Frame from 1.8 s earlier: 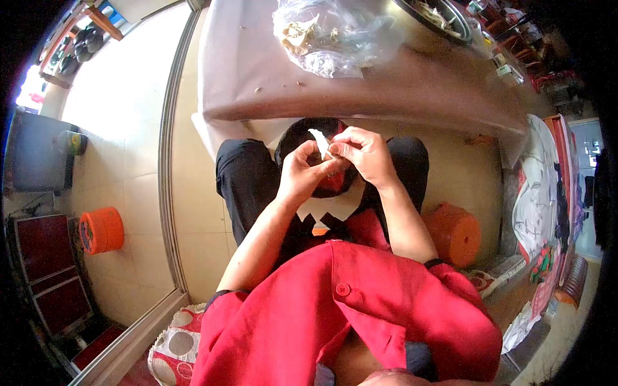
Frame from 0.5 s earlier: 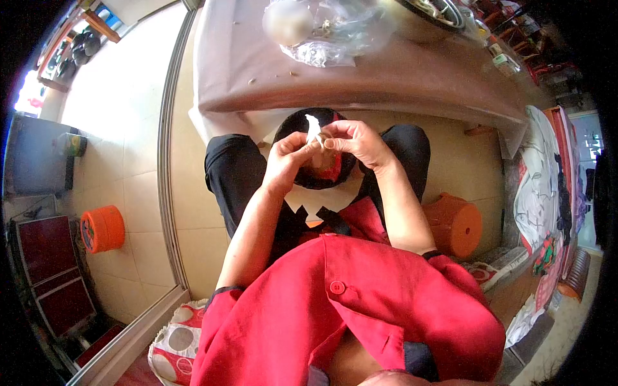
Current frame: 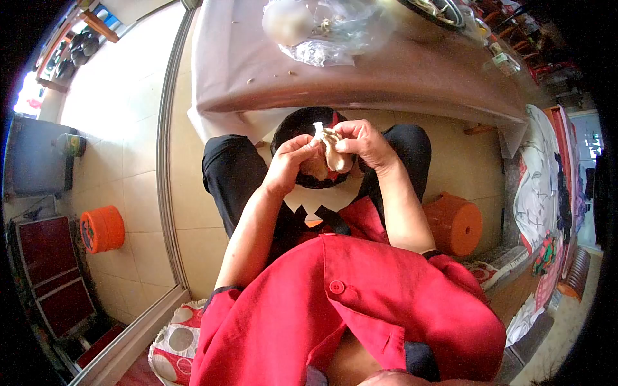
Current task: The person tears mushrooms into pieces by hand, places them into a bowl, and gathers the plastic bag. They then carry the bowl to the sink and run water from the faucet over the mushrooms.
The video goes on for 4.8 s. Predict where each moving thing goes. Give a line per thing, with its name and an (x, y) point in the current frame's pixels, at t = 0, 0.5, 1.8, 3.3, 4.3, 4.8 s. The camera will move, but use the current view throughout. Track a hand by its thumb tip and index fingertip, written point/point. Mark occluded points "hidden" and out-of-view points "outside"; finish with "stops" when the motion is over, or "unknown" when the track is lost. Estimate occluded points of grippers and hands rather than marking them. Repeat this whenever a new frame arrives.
oyster mushroom piece: (331, 150) (316, 139) (330, 133) (309, 137) (315, 138) (311, 133)
left hand: (315, 140)/(321, 147) (322, 147)/(319, 146) (297, 140)/(300, 145) (323, 143)/(320, 141) (323, 151)/(314, 142) (307, 145)/(310, 139)
right hand: (334, 145)/(331, 143) (324, 148)/(319, 149) (356, 136)/(352, 139) (322, 135)/(319, 132) (312, 142)/(314, 140) (328, 133)/(320, 130)

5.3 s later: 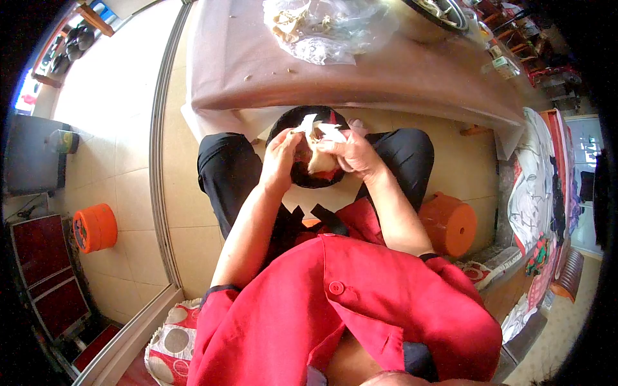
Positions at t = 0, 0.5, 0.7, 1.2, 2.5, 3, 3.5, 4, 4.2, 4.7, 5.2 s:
oyster mushroom piece: (320, 144) (322, 138) (320, 147) (318, 140) (331, 121) (319, 130) (337, 122) (324, 131) (327, 132) (388, 115) (355, 111)
left hand: (298, 134)/(308, 130) (311, 137)/(315, 138) (316, 145)/(315, 145) (307, 138)/(308, 137) (307, 144)/(302, 137) (310, 138)/(312, 131) (307, 137)/(308, 127) (312, 142)/(307, 146) (317, 146)/(316, 149) (314, 149)/(309, 147) (340, 167)/(332, 134)
right hand: (322, 141)/(314, 138) (325, 135)/(321, 132) (343, 122)/(340, 132) (328, 127)/(327, 125) (361, 117)/(350, 104) (312, 147)/(312, 135) (328, 139)/(327, 135) (319, 154)/(314, 140) (326, 155)/(317, 140) (389, 138)/(382, 112) (345, 130)/(338, 111)

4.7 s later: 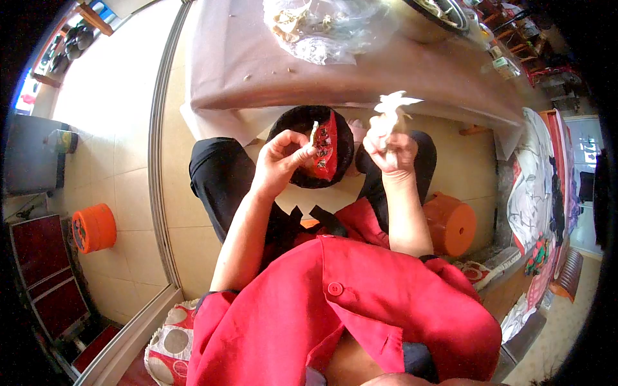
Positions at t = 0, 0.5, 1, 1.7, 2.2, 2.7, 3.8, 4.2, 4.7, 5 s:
oyster mushroom piece: (389, 116) (356, 111) outside hidden hidden hidden hidden hidden hidden hidden
oyster mushroom cluster: (288, 20) (288, 20) (288, 20) outside (298, 48) (303, 105) (268, 80) (270, 48) (266, 51) (266, 51)
small oyster mushroom clump: hidden hidden hidden hidden hidden hidden (367, 93) (337, 108) (328, 121) (344, 128)
left hand: (314, 150)/(309, 147) (341, 168)/(332, 135) (302, 56)/(301, 47) (266, 33)/(263, 28) (254, 34)/(289, 31) (304, 115)/(301, 96) (273, 86)/(267, 75) (278, 53)/(254, 34) (326, 125)/(320, 127) (305, 132)/(305, 134)
right hand: (389, 139)/(383, 112) (345, 131)/(339, 111) outside outside (325, 39)/(310, 35) (326, 96)/(311, 92) (378, 75)/(365, 80) (344, 95)/(335, 96) (333, 116)/(331, 111) (344, 118)/(338, 122)

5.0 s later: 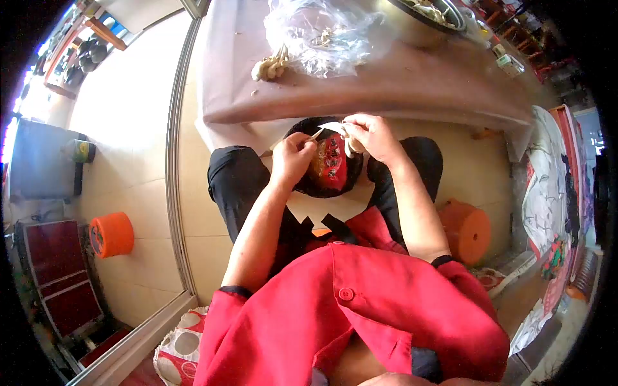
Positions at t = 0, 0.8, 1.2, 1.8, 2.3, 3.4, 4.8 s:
small oyster mushroom clump: (348, 137) (324, 150) (326, 154) (322, 151) stops
left hand: (311, 142)/(311, 145) (333, 151)/(328, 152) (326, 150)/(325, 154) (324, 154)/(322, 157) (319, 152)/(319, 153) (316, 149)/(319, 141) (315, 144)/(316, 146)
right hand: (347, 128)/(341, 132) (331, 141)/(328, 144) (339, 127)/(341, 131) (322, 146)/(324, 144) (329, 138)/(327, 137) (339, 139)/(335, 139) (318, 155)/(322, 155)

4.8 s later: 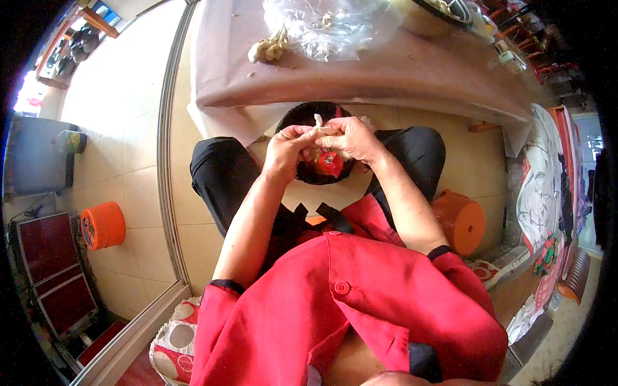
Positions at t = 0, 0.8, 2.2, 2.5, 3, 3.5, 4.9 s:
small oyster mushroom clump: (318, 133) (321, 139) (322, 134) (317, 127) (328, 125) (343, 123) (319, 125)
left hand: (314, 130)/(315, 131) (316, 131)/(324, 136) (321, 133)/(319, 136) (309, 129)/(307, 133) (319, 129)/(319, 132) (318, 129)/(314, 131) (329, 134)/(324, 108)
right hand: (317, 140)/(321, 141) (328, 144)/(324, 141) (343, 135)/(340, 133) (369, 118)/(364, 117) (325, 145)/(323, 134) (365, 131)/(356, 130) (320, 141)/(315, 121)

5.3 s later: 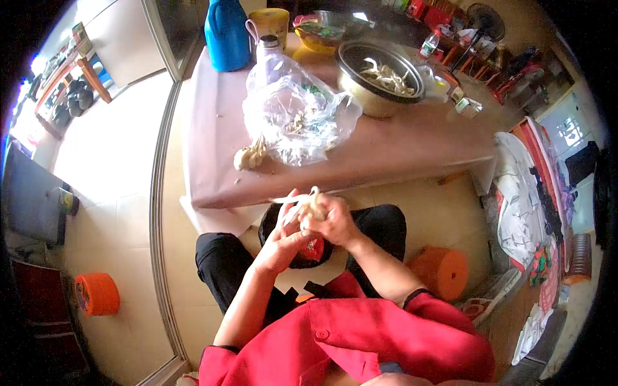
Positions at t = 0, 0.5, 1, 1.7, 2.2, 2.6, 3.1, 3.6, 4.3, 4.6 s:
oyster mushroom cluster: (250, 156) (250, 156) (256, 167) (303, 227) (300, 223) (301, 225) (294, 224) (300, 220) stops
left hand: (307, 231)/(297, 193) (238, 178)/(221, 156) (256, 178)/(247, 163) (306, 227)/(303, 222) (301, 220)/(301, 211) (303, 224)/(301, 209) (296, 222)/(297, 219) (297, 218)/(300, 216) stops
right hand: (303, 219)/(304, 213) (390, 72)/(408, 58) (307, 167)/(309, 157) (310, 217)/(302, 208) (309, 212)/(306, 212) (302, 219)/(299, 219) (323, 203)/(318, 207) (306, 221)/(300, 217) (330, 201)/(326, 204) (304, 223)/(304, 223)

